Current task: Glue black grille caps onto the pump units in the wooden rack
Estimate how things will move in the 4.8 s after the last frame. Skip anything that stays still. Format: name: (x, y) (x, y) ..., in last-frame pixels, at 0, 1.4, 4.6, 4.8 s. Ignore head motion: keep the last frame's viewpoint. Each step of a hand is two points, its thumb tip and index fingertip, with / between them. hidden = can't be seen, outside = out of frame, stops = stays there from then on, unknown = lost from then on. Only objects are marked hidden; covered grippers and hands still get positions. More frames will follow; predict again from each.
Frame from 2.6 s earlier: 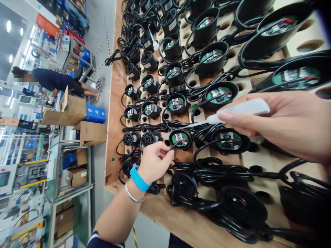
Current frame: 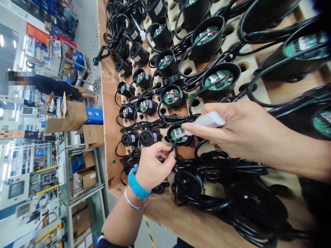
white glue bottle with thin nozzle: (207, 122) (194, 85) hidden hidden
round black grille cap: hidden hidden (202, 134) (199, 166)
left hand: (175, 154)/(175, 155) (170, 144)/(175, 151) (187, 104)/(204, 135) (191, 134)/(206, 148)
right hand: (183, 126)/(213, 132) (170, 99)/(188, 107) unknown

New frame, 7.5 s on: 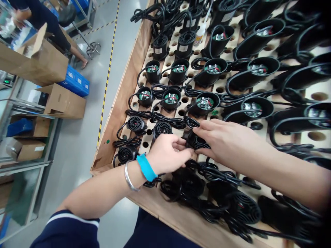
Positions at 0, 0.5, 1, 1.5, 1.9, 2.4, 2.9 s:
round black grille cap: (199, 141) (202, 140) (203, 141) (207, 141) (200, 136) (198, 135) (202, 136)
left hand: (196, 152)/(193, 151) (209, 177)/(205, 149) (197, 163)/(194, 151) (208, 188)/(198, 146) (211, 190)/(203, 141) (214, 192)/(203, 140) (216, 189)/(196, 145)
right hand: (198, 146)/(198, 138) (201, 137)/(194, 136) (204, 141)/(197, 134) (202, 143)/(200, 131) (210, 158)/(198, 147) (208, 154)/(197, 141) (236, 131)/(231, 123)

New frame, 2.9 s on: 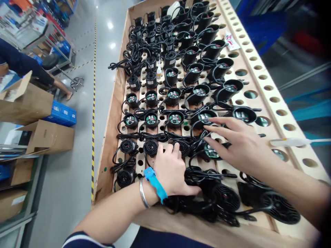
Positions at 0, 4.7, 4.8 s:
round black grille cap: (182, 148) (189, 159) (189, 159)
cream plastic block: (174, 9) hidden (187, 109)
left hand: (203, 191)/(180, 156) (207, 177)/(184, 167) (204, 177)/(182, 164)

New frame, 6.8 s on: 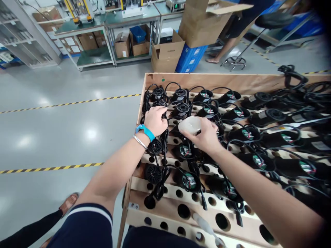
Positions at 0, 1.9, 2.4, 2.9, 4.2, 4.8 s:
white glue bottle with thin nozzle: (202, 223) (202, 223) (202, 223) (202, 223) (206, 218) outside
cream plastic block: (191, 125) hidden hidden outside outside outside
left hand: (161, 120)/(168, 110) (208, 150)/(190, 136) (193, 143)/(186, 130) (197, 148)/(193, 122) (203, 143)/(193, 122) (177, 138)/(190, 132)

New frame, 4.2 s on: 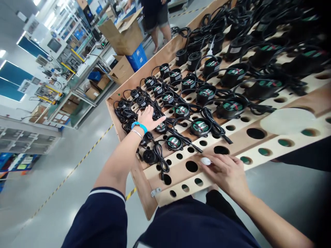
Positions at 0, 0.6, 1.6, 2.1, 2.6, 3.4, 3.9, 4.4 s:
white glue bottle with thin nozzle: (206, 161) (217, 160) (191, 165) hidden hidden (184, 135) hidden hidden
left hand: (165, 116)/(154, 107) (149, 125)/(154, 116) (150, 119)/(156, 111) (153, 123)/(154, 124) (154, 119)/(155, 122) (149, 114)/(153, 112) outside unknown
right hand: (203, 162)/(203, 157) (218, 161)/(209, 159) (194, 158)/(205, 172) unknown

